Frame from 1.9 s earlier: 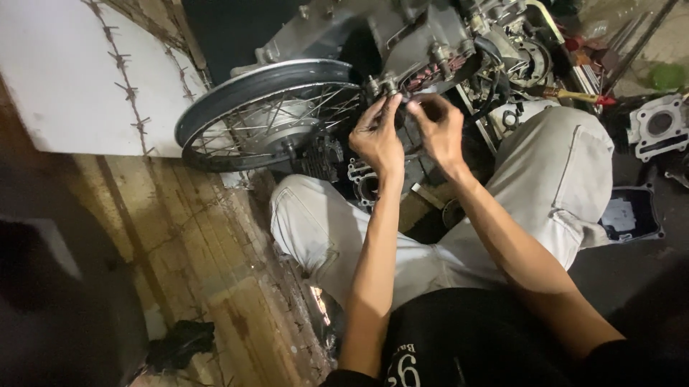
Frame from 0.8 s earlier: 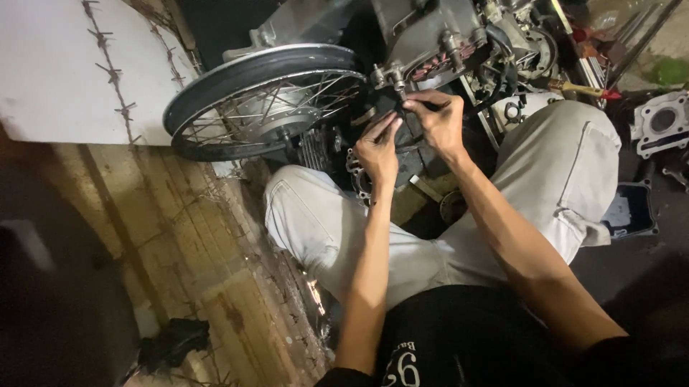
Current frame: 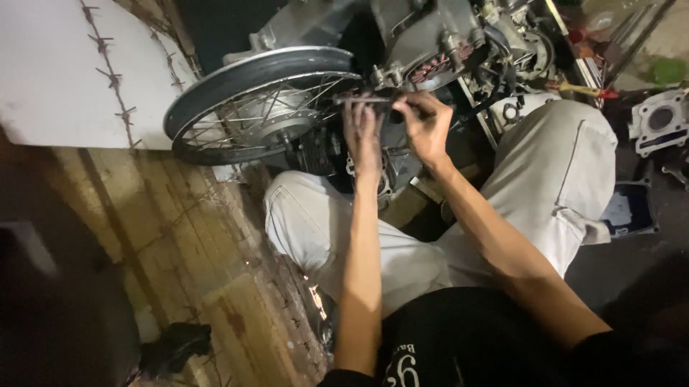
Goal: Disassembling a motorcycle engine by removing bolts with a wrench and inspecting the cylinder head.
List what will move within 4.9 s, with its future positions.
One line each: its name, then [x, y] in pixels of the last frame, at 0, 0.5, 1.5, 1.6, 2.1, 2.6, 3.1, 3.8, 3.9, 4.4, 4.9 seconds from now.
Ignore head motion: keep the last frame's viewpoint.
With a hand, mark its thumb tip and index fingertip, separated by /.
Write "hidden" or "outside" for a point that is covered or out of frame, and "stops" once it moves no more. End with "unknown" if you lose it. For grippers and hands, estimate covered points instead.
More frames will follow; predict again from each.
silver open-end wrench: [366, 100] [389, 97] hidden hidden hidden [372, 92] hidden hidden hidden hidden [427, 45]
left hand: [369, 107]/[356, 93] [391, 105]/[393, 102] [388, 101]/[390, 95] [388, 101]/[390, 96] [388, 101]/[393, 101] [374, 95]/[364, 90] [399, 70]/[391, 72] [438, 67]/[458, 34] [421, 65]/[431, 33] [424, 71]/[438, 49] [393, 80]/[388, 64]
right hand: [392, 101]/[398, 102] [407, 114]/[406, 109] [390, 94]/[399, 90] [391, 93]/[399, 90] [391, 93]/[398, 89] [387, 92]/[381, 96] [395, 93]/[392, 91] [412, 86]/[416, 85] [410, 81]/[412, 77] [410, 84]/[408, 73] [410, 73]/[407, 68]

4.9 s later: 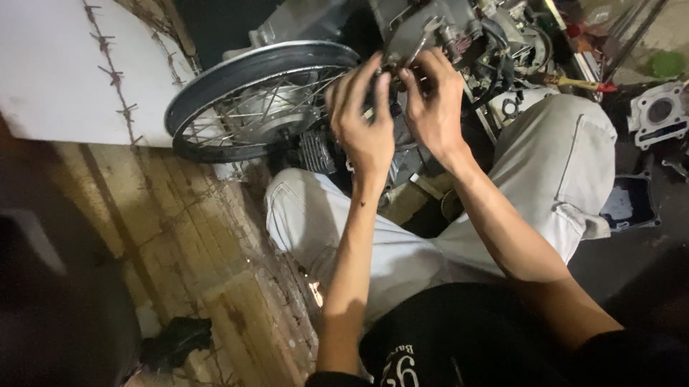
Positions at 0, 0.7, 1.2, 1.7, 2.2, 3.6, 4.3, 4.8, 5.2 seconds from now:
silver open-end wrench: [421, 45] [446, 142] [426, 141] [427, 139] [424, 140] [421, 143] [420, 146] [427, 146] [431, 146]
left hand: [388, 80]/[382, 64] [397, 80]/[394, 85] [386, 86]/[394, 87] [405, 82]/[393, 85] [403, 81]/[395, 87] [398, 86]/[393, 84] [398, 83]/[398, 84] [380, 85]/[380, 102] [418, 77]/[387, 41]
right hand: [404, 74]/[402, 68] [443, 161]/[442, 162] [429, 158]/[429, 166] [429, 157]/[430, 165] [427, 157]/[430, 168] [429, 161]/[428, 168] [427, 163]/[427, 168] [443, 161]/[447, 164] [437, 161]/[444, 166]

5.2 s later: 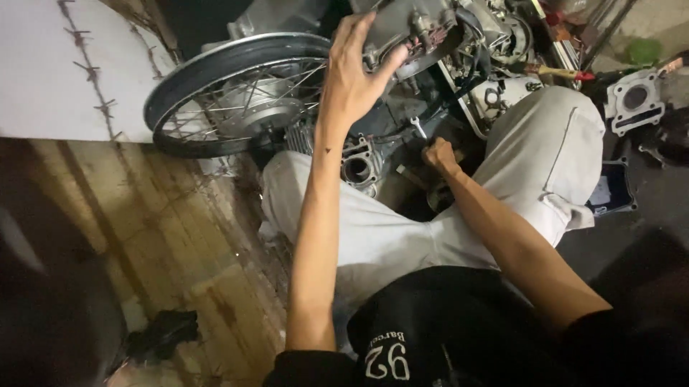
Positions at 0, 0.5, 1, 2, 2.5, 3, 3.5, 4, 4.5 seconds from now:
slim steel socket extension rod: hidden hidden hidden hidden hidden [510, 136] [477, 132] [429, 162] hidden
left hand: [403, 46]/[372, 10] [398, 58]/[377, 16] [380, 139]/[382, 135] [447, 186]/[441, 171] [457, 184]/[450, 170] [492, 157]/[491, 115] [455, 151]/[457, 146] [422, 168]/[422, 169] [423, 174]/[423, 193]
right hand: [427, 146]/[434, 151] [424, 145]/[436, 127] [428, 138]/[440, 118] [485, 136]/[498, 129] [511, 148]/[515, 147] [497, 143]/[494, 137] [500, 109]/[474, 119] [469, 110]/[456, 130] [465, 121]/[442, 150]

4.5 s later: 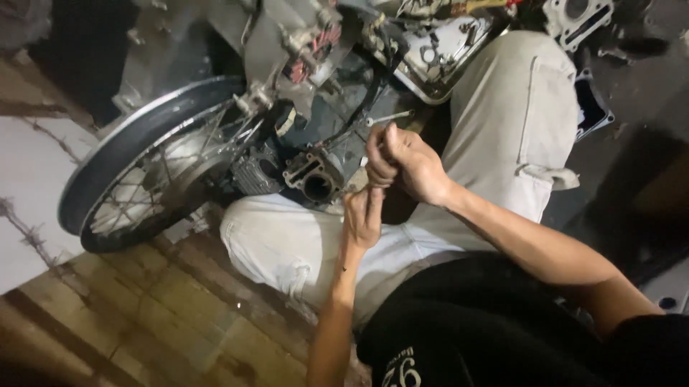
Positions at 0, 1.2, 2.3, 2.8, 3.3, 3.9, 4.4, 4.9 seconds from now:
slim steel socket extension rod: hidden [363, 103] [358, 72] [346, 124] [336, 166] [365, 101] [363, 173] [354, 161]
black plastic toolbox with tools: hidden hidden outside outside outside outside [433, 131] [396, 123]
left hand: [378, 186]/[389, 199] [385, 91]/[390, 93] [362, 94]/[368, 87] unknown
right hand: [390, 125]/[381, 163] [403, 33]/[403, 36] outside unknown

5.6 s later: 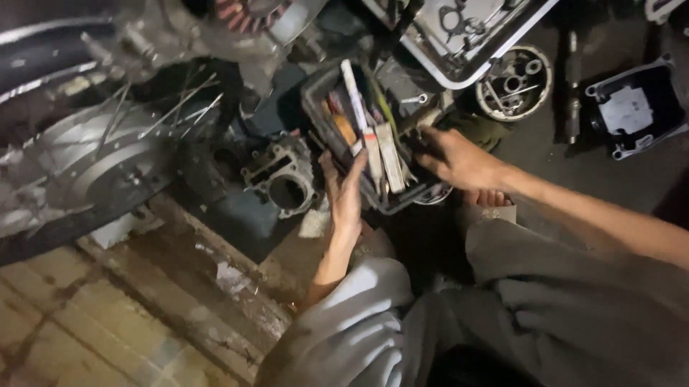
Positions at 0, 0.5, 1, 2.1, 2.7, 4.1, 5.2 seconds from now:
black plastic toolbox with tools: [371, 134] [365, 124] [366, 121] [359, 165] stops
left hand: [365, 147]/[328, 147] [384, 162]/[335, 145] [379, 160]/[338, 146] [338, 128]/[337, 108] [336, 99]/[332, 81] [310, 104]/[299, 120] [319, 95]/[307, 73]
right hand: [422, 164]/[420, 146] [412, 145]/[412, 132] [412, 152]/[415, 136] [234, 79]/[262, 64] [47, 29]/[101, 34] [83, 34]/[107, 68] [119, 31]/[121, 65]

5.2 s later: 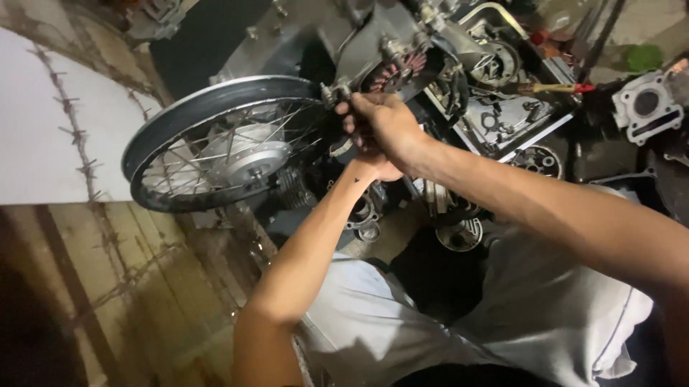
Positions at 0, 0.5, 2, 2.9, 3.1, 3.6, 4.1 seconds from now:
slim steel socket extension rod: hidden hidden hidden hidden [383, 167] [385, 206] [359, 236]
left hand: [407, 163]/[398, 151] [410, 157]/[400, 152] [391, 192]/[385, 205] [387, 178]/[385, 182] [372, 186]/[373, 197] [388, 220]/[389, 221] [367, 253]/[365, 249]
right hand: [356, 96]/[343, 110] [344, 101]/[344, 113] [354, 137]/[345, 110] [381, 135]/[370, 112] [430, 170]/[443, 176] [438, 177]/[454, 179] [452, 175]/[450, 173]

